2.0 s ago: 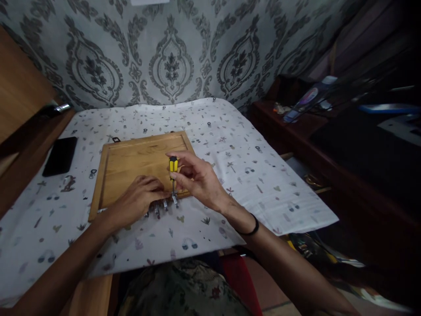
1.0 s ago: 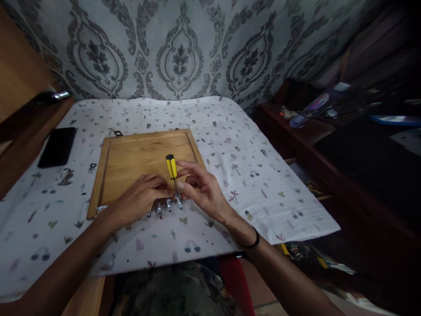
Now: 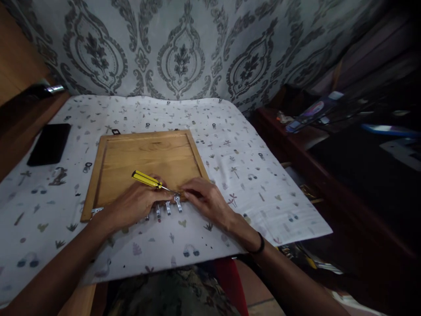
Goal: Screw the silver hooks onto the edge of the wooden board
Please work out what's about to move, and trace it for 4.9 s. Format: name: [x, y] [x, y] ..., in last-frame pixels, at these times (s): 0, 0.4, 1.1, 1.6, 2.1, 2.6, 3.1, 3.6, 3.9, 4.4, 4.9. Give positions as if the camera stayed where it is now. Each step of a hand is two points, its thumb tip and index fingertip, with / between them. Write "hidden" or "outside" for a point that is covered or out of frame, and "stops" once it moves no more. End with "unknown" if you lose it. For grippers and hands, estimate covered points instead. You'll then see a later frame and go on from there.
yellow and black screwdriver: [152, 183] [151, 183] [151, 182] [159, 182] [162, 173] stops
left hand: [163, 195]/[176, 203] [163, 195]/[173, 205] [163, 194]/[176, 202] [159, 195]/[177, 197] [155, 193]/[173, 197] [155, 194]/[173, 198] [156, 193]/[173, 197] [157, 192]/[173, 196] [159, 193]/[174, 197] [161, 196]/[172, 199] [159, 197]/[172, 202]
right hand: [182, 192]/[177, 191] [177, 200]/[173, 195] [171, 192]/[173, 195] [179, 189]/[178, 191] [181, 194]/[176, 194] stops

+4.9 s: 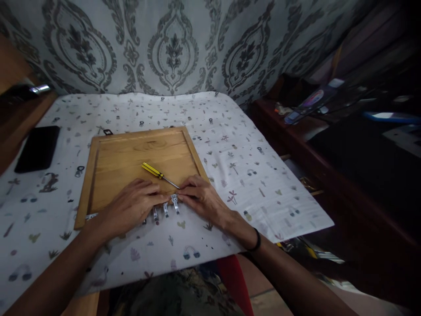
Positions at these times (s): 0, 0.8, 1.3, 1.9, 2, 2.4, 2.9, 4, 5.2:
yellow and black screwdriver: [158, 174] [158, 161] [189, 177] [186, 177] [186, 177] [184, 181] [182, 180] [175, 180] [179, 177]
right hand: [177, 195]/[174, 197] [157, 164]/[160, 162] [187, 174]/[190, 170] [183, 174]/[187, 171] [183, 175]/[187, 170] [176, 180]/[182, 178] [173, 178]/[183, 175] [166, 143]/[168, 179] [157, 159]/[186, 182]

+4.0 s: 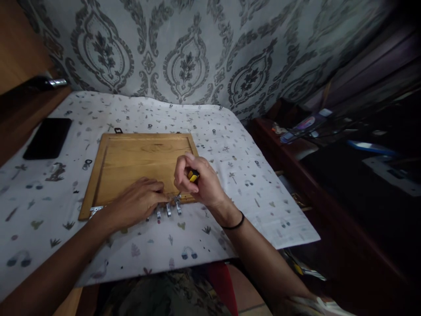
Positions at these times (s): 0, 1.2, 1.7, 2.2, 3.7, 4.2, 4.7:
yellow and black screwdriver: [191, 179] [193, 177] [190, 181] [187, 186] [191, 188] [188, 187] [190, 181]
right hand: [186, 146]/[180, 179] [177, 159]/[195, 183] [191, 151]/[193, 187] [179, 167]/[165, 185] [186, 176]/[175, 192] [180, 161]/[195, 179] [182, 157]/[179, 183]

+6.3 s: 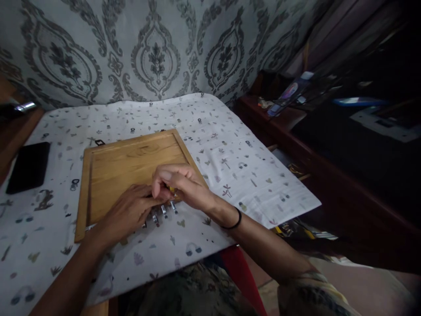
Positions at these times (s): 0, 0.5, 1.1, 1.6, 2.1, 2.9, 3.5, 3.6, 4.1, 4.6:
right hand: [155, 169]/[158, 196] [150, 184]/[158, 205] [165, 168]/[160, 183] [155, 193]/[178, 207] [147, 172]/[173, 193] [152, 186]/[177, 201] [162, 174]/[176, 199] [165, 170]/[175, 197] [159, 186]/[174, 201] [160, 168]/[178, 191]

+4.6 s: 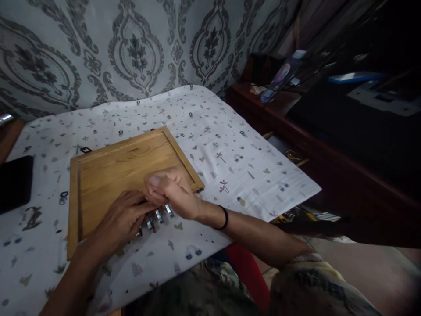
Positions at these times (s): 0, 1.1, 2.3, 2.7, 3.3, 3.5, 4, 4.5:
yellow and black screwdriver: hidden hidden [151, 197] [159, 190] hidden hidden hidden hidden
right hand: [139, 177]/[165, 198] [126, 172]/[164, 198] [131, 173]/[166, 199] [156, 164]/[169, 202] [136, 188]/[173, 197] [132, 174]/[169, 191] [141, 161]/[172, 194] [144, 155]/[174, 186]

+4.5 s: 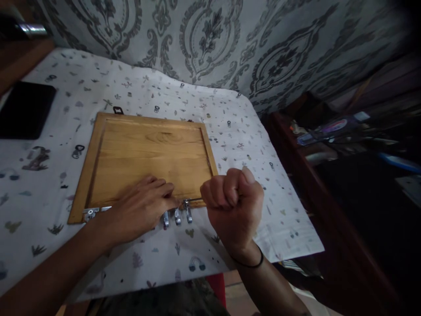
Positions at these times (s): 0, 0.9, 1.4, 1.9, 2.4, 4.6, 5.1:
right hand: [238, 161]/[236, 204] [230, 165]/[224, 206] [250, 171]/[238, 212] [245, 171]/[236, 213] [229, 164]/[225, 208] [226, 193]/[208, 210] [235, 159]/[221, 198]

